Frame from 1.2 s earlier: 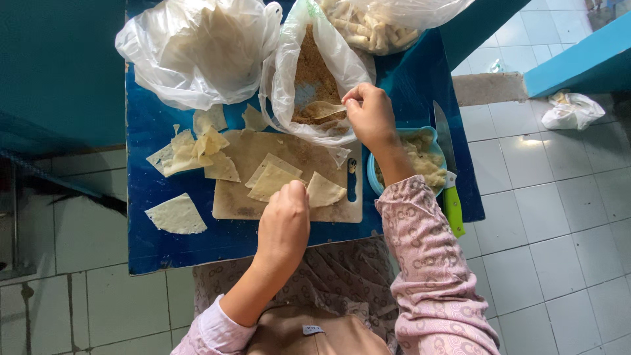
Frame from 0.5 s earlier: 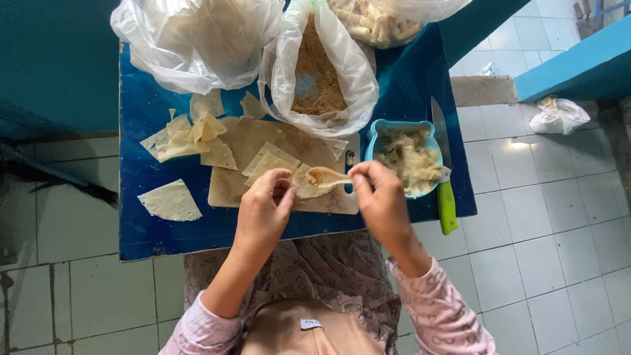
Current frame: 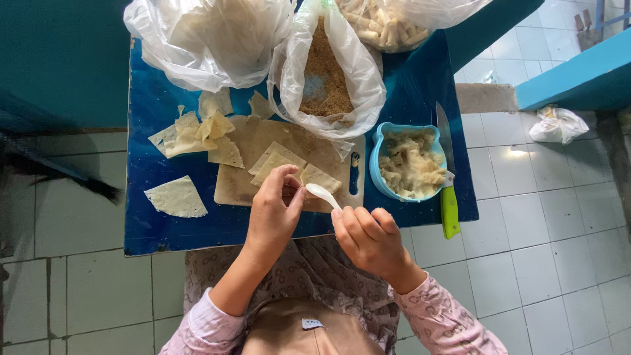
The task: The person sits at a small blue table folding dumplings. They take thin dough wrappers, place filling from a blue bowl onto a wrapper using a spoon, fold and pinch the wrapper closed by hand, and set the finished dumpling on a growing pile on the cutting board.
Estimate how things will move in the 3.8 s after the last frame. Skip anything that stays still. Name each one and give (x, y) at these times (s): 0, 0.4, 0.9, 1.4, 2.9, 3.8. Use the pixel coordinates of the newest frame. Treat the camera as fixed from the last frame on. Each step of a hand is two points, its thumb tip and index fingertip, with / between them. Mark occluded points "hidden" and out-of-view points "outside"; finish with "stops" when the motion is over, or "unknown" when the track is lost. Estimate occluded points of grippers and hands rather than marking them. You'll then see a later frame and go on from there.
small white plastic spoon: (323, 195) (338, 75) (335, 71) stops
left hand: (304, 188)/(297, 170) (307, 189)/(304, 175) (310, 193)/(307, 185) (307, 198)/(309, 190) (310, 193)/(301, 191) (300, 208)/(306, 183)
right hand: (343, 225)/(336, 211) (353, 142)/(347, 118) (331, 178)/(330, 174) (324, 193)/(321, 188) (318, 193)/(320, 190) (315, 199)/(317, 191)

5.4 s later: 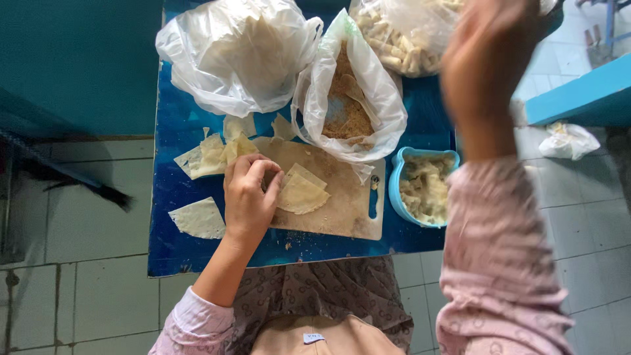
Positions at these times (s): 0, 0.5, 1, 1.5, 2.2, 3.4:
small white plastic spoon: (357, 95) (357, 95) (357, 95) (347, 94) (354, 112) (356, 164)
thin wedge-shaped dough wrapper: (302, 193) (312, 195) (334, 211) stops
left hand: (280, 176)/(274, 171) (284, 177)/(277, 173) (294, 194)/(287, 188) (316, 213)/(310, 211) (308, 214)/(304, 191) (301, 210)/(292, 192)

